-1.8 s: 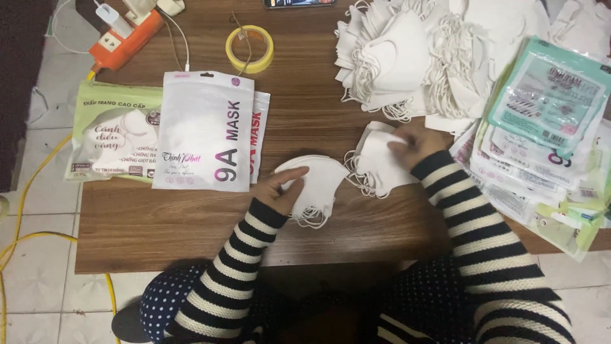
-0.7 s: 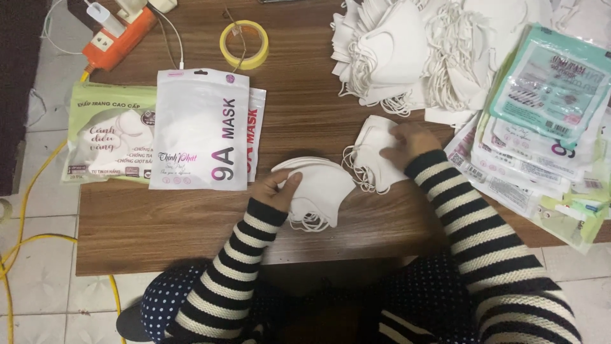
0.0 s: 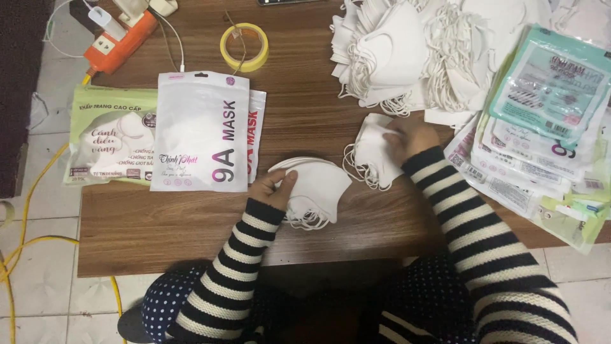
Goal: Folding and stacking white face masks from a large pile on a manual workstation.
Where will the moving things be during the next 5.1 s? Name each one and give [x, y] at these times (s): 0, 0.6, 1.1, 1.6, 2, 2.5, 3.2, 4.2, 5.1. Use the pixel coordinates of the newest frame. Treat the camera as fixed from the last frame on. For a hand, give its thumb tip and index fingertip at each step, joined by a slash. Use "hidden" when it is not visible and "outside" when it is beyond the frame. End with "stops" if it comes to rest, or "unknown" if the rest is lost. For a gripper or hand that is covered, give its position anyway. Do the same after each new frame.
white face mask: [382, 148] [337, 204] [336, 209] [324, 194] [321, 192] hidden hidden hidden hidden
white face mask: hidden [385, 143] [385, 143] [385, 143] [378, 147] [348, 196] [336, 204] [327, 194] hidden
white face mask: hidden hidden hidden hidden hidden [387, 140] [387, 140] [383, 147] [356, 195]
left hand: [291, 172]/[296, 174] [305, 177]/[309, 178] [312, 185]/[318, 183] [299, 176]/[304, 175] [295, 172]/[301, 171] [299, 174]/[302, 174] [313, 186]/[316, 181] [303, 178]/[305, 177] [298, 177]/[304, 176]
right hand: [391, 136]/[389, 129] [337, 186]/[341, 179] [331, 191]/[333, 183] [387, 149]/[397, 129] [387, 149]/[395, 130] [351, 183]/[353, 174] [333, 192]/[335, 187] [388, 150]/[398, 129] [351, 197]/[345, 175]

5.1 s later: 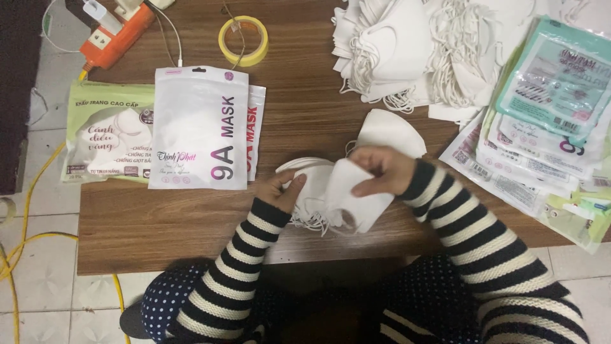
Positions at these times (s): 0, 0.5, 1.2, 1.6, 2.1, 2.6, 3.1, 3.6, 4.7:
stack of white face masks: [309, 193] [319, 197] [325, 197] [325, 196] [324, 196] [320, 193] stops
white face mask: [357, 195] [337, 204] [333, 199] [332, 199] [332, 199] [325, 195] hidden hidden hidden
white face mask: [390, 134] [390, 134] [390, 134] [390, 134] [384, 143] [375, 138] [335, 203] [333, 202] [324, 197]
white face mask: hidden hidden hidden hidden hidden hidden [389, 141] [389, 141] [371, 171]
left hand: [298, 175]/[304, 174] [305, 176]/[314, 179] [311, 182]/[313, 176] [309, 181]/[311, 175] [309, 181]/[312, 177] [300, 178]/[302, 175] [301, 178]/[307, 178] [316, 182]/[311, 177] [304, 179]/[307, 175]
right hand: [352, 195]/[346, 173] [333, 193]/[337, 185] [366, 146]/[368, 138] [390, 139]/[400, 118] [391, 141]/[397, 127] [395, 115]/[394, 110] [339, 180]/[343, 173] [338, 176]/[341, 172] [372, 150]/[377, 141]

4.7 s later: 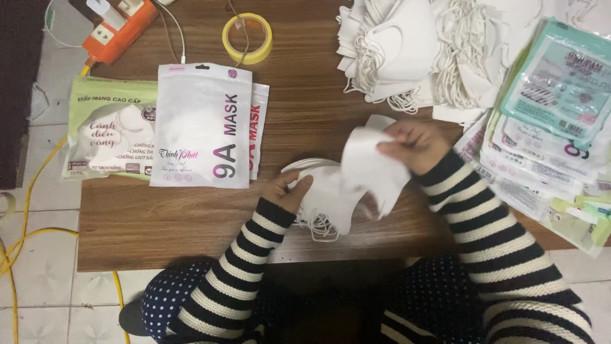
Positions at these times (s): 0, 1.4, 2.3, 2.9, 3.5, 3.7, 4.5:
stack of white face masks: [321, 196] [329, 196] [331, 195] [330, 193] [336, 196] [337, 196] [331, 193]
white face mask: [374, 170] [337, 199] [338, 199] [334, 192] hidden hidden hidden
white face mask: hidden [383, 144] [384, 144] [387, 140] [344, 195] [342, 195] [334, 191]
right hand: [375, 149]/[381, 140] [389, 134]/[396, 117] [394, 143]/[401, 124] [397, 139]/[401, 115] [347, 179]/[349, 172] [344, 179]/[347, 174] [399, 141]/[408, 126]

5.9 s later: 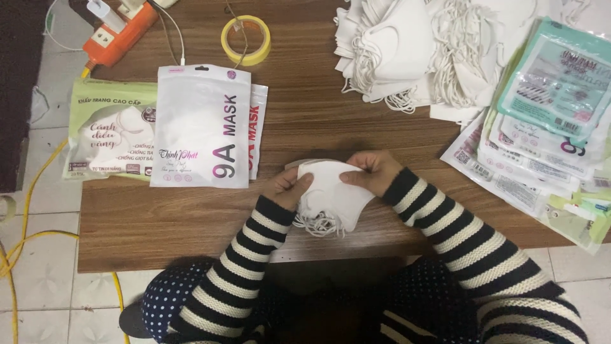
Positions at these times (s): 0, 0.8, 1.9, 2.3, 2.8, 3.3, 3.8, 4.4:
stack of white face masks: [330, 195] [279, 166] [321, 185] [312, 183] [324, 188] stops
small stack of white face masks: hidden [345, 170] [377, 143] [380, 137] stops
white face mask: [335, 193] [282, 163] [324, 183] hidden hidden hidden hidden hidden
white face mask: hidden hidden [373, 140] [352, 165] [328, 188] [324, 187] [324, 186] hidden
white face mask: hidden hidden hidden hidden [378, 136] [378, 136] [373, 140] [336, 183]
left hand: [311, 175]/[314, 171] [246, 149]/[251, 144] [299, 170]/[302, 155] [303, 168]/[305, 161] [302, 168]/[304, 169] [299, 166]/[299, 166] stops
right hand: [342, 177]/[346, 174] [326, 206]/[328, 183] [385, 132]/[390, 118] [359, 155]/[363, 147] [346, 159]/[346, 147] [372, 143]/[388, 111] [391, 123]/[392, 119] [349, 158]/[350, 155]

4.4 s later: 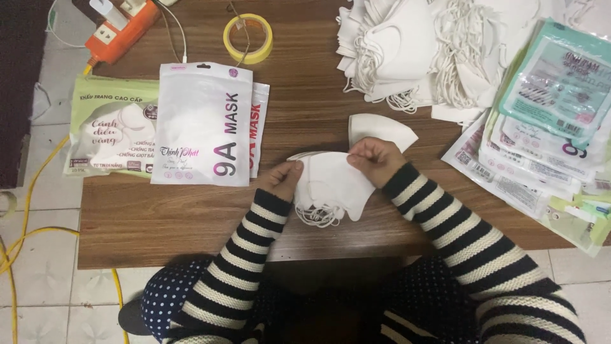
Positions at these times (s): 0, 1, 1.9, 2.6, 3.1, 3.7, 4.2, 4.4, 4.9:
white face mask: [382, 132] [382, 132] [377, 141] [344, 181] [334, 185] hidden hidden hidden hidden
white face mask: hidden hidden hidden [380, 131] [380, 131] [349, 160] [333, 185] [330, 187] [327, 184]
left hand: [298, 163]/[304, 166] [301, 166]/[306, 167] [298, 162]/[303, 161] [298, 161]/[302, 159] [300, 165]/[306, 162] [297, 162]/[302, 159] [300, 163]/[308, 162] [309, 169]/[310, 164] [298, 165]/[301, 160]
right hand: [350, 159]/[351, 156] [377, 143]/[392, 113] [391, 123]/[397, 116] [354, 159]/[358, 148] [344, 166]/[348, 157] [366, 141]/[368, 136] [341, 165]/[344, 160] [339, 168]/[342, 163] [384, 141]/[395, 116]

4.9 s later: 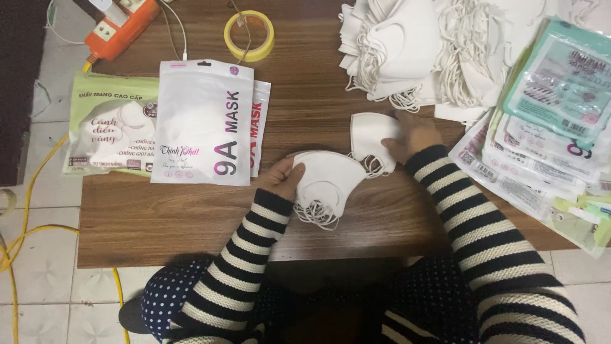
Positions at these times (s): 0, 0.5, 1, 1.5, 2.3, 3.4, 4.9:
white face mask: [375, 137] [375, 137] [375, 139] [375, 139] [375, 139] [329, 187] hidden
white face mask: hidden hidden hidden hidden hidden [374, 140] [324, 184]
right hand: [386, 139]/[397, 114] [387, 140]/[394, 117] [395, 131]/[398, 123] [398, 131]/[397, 123] [395, 128]/[396, 118] [387, 139]/[388, 128] [338, 166]/[340, 152]

